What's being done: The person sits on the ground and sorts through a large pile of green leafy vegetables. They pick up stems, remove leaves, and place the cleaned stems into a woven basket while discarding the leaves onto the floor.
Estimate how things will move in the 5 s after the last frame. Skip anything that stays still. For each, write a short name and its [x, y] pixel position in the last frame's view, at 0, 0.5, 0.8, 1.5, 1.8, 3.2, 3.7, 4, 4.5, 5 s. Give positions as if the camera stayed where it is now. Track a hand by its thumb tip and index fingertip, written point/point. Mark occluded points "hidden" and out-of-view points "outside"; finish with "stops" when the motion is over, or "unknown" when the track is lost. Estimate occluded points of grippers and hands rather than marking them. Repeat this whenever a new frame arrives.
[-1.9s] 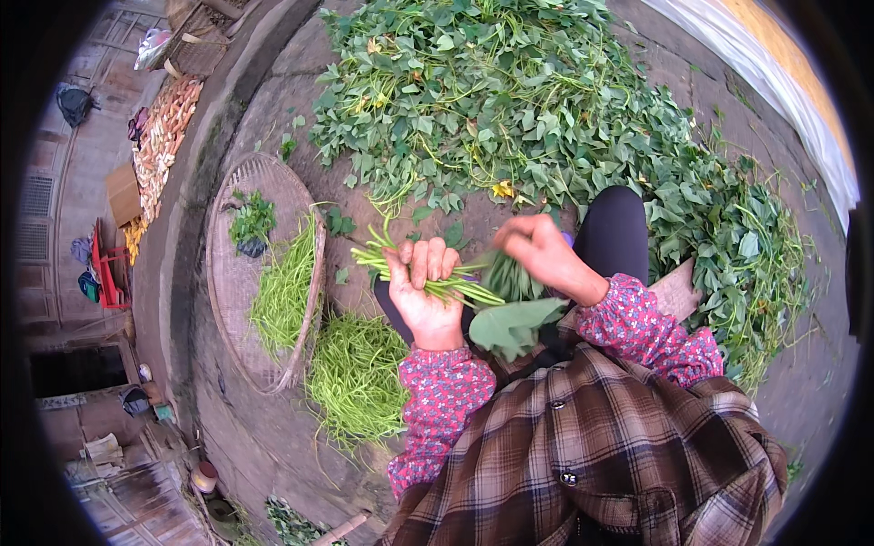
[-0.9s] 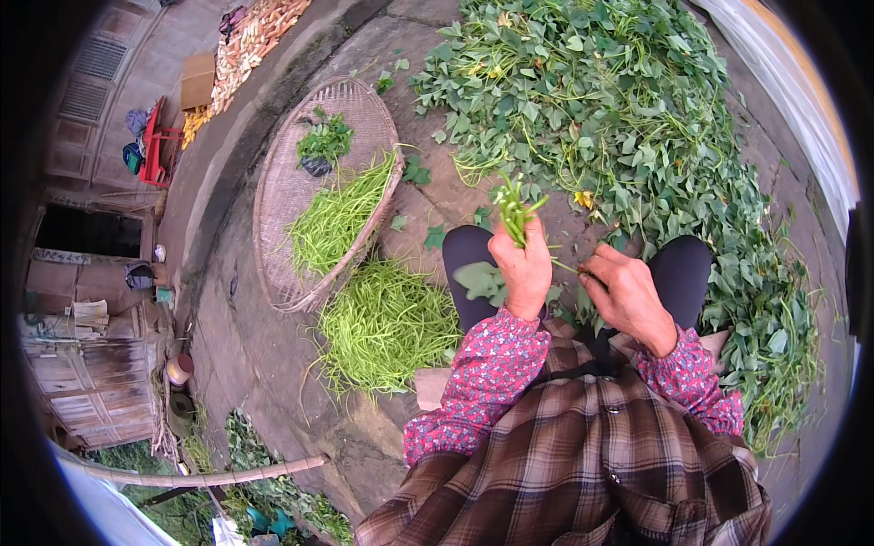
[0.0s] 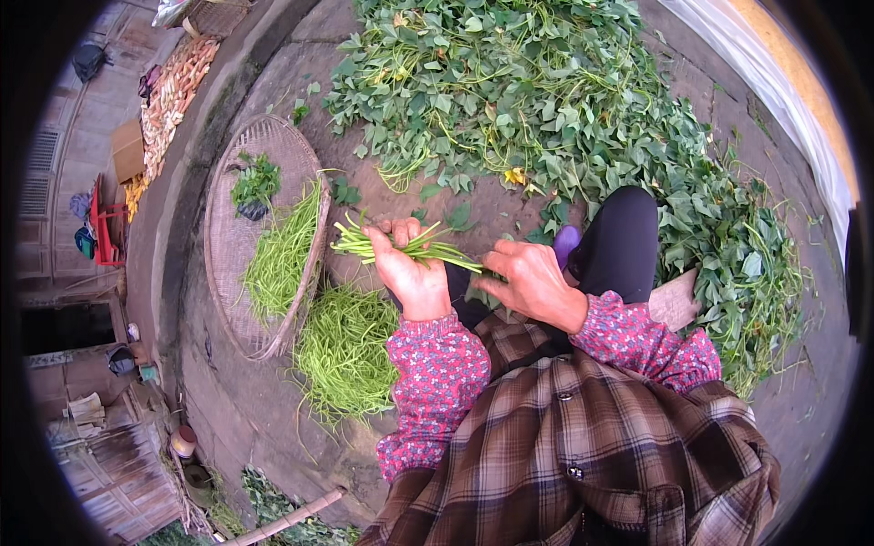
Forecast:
bundle of green stems: [403, 247] [417, 251] [394, 257] [414, 269] [413, 285] [363, 321] hidden hidden hidden hidden
handful of green leaves: [508, 298] [518, 284] [555, 275] [529, 284] [530, 328] [634, 209] [694, 209] [664, 202] hidden hidden
small leaf sprig: hidden hidden hidden hidden hidden [426, 191] [426, 191] [426, 191] [425, 193] [523, 133]
left hand: [361, 225]/[384, 230] [363, 229]/[386, 233] [336, 240]/[357, 244] [350, 245]/[375, 252] [351, 260]/[377, 271] [378, 317]/[366, 324] [401, 296]/[390, 298] [407, 268]/[381, 265] [428, 236]/[420, 230] [522, 160]/[528, 149]
right hand: [487, 282]/[490, 266] [526, 229]/[514, 235] [543, 243]/[540, 238] [534, 234]/[524, 236] [507, 309]/[493, 288] [659, 178]/[649, 173] [711, 176]/[706, 174] [680, 196]/[681, 205] [637, 200]/[640, 209] [537, 166]/[529, 139]

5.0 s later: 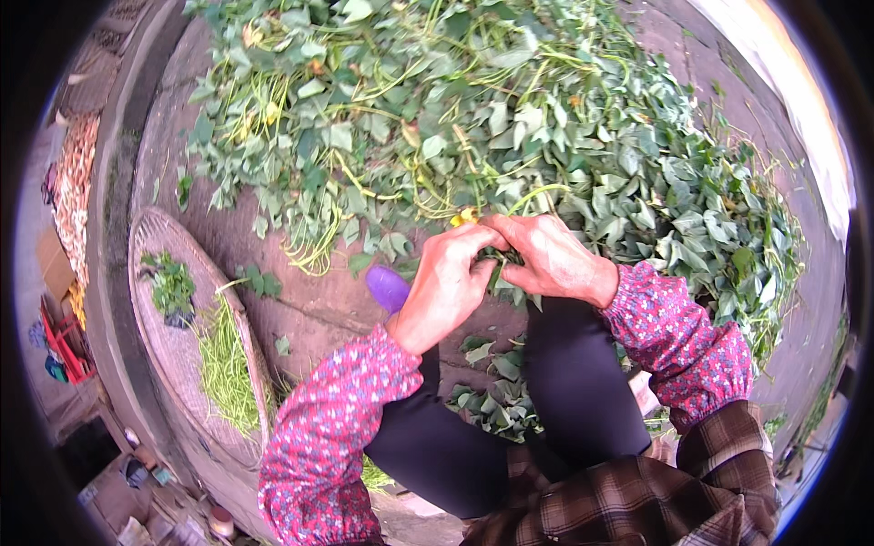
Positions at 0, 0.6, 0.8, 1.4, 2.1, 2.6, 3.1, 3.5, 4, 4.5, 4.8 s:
leafy vine clump with small yellow leaf: hidden [492, 150] [474, 172] [727, 177] [708, 176] stops
vine with pale yellow leaf: hidden hidden hidden [595, 177] [561, 198] [639, 195] [725, 244] [738, 249] stops
large tangle of leafy vines: [471, 61] [471, 61] [471, 61] [471, 61] [471, 61] [471, 61] [471, 61] [471, 61] [471, 61] [559, 39] [554, 94]
left hand: [494, 266]/[501, 242] [406, 280]/[402, 263] [404, 282]/[400, 268] [459, 236]/[460, 227] [464, 227]/[466, 221] [495, 234]/[498, 229] [531, 264]/[531, 267] [547, 273]/[535, 280] [551, 271]/[536, 267] [533, 265]/[529, 270] [517, 262]/[517, 262]
right hand: [519, 264]/[499, 221] [572, 211]/[558, 201] [472, 241]/[467, 234] [730, 239]/[731, 237] [560, 228]/[558, 217] [667, 237]/[661, 250] [803, 283]/[792, 283] [759, 302]/[764, 292] [680, 220]/[677, 212] [565, 74]/[570, 52] [585, 137]/[581, 127]

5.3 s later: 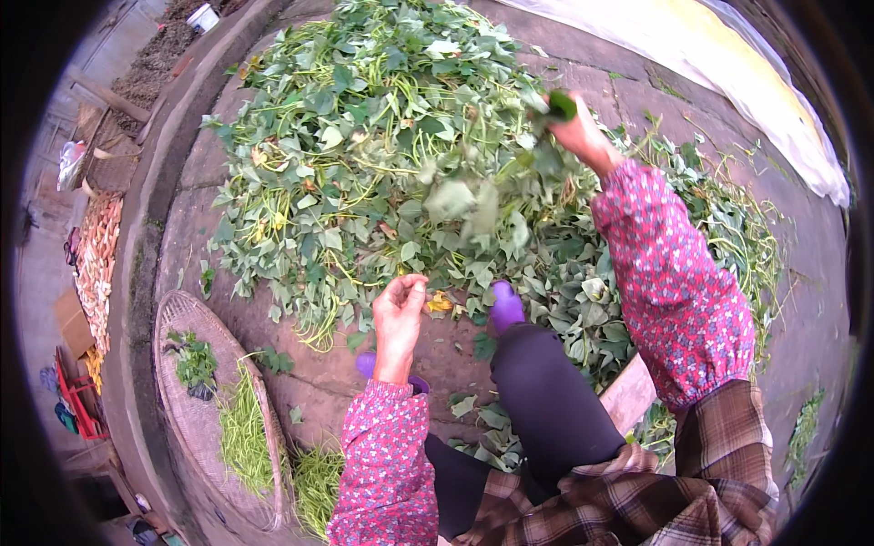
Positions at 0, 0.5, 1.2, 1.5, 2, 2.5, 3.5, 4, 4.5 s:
large tangle of leafy vines: [498, 171] [371, 66] [424, 216] [472, 207] stops
thick leafy vine: hidden hidden [349, 227] [336, 226] [358, 155] [337, 264] [240, 271] [267, 246] [294, 242]
left hand: [418, 283]/[423, 279] [338, 281]/[344, 278] [311, 304]/[315, 300] [320, 292]/[325, 288] [287, 303]/[288, 298] [333, 296]/[361, 277] [334, 303]/[331, 292] [349, 302]/[344, 290] [338, 297]/[341, 307]
right hand: [532, 117]/[528, 111] outside [446, 245]/[447, 241] [380, 239]/[385, 246] [447, 109]/[427, 110] [414, 194]/[405, 198] [344, 281]/[336, 274] [347, 260]/[337, 248] [366, 279]/[361, 274]

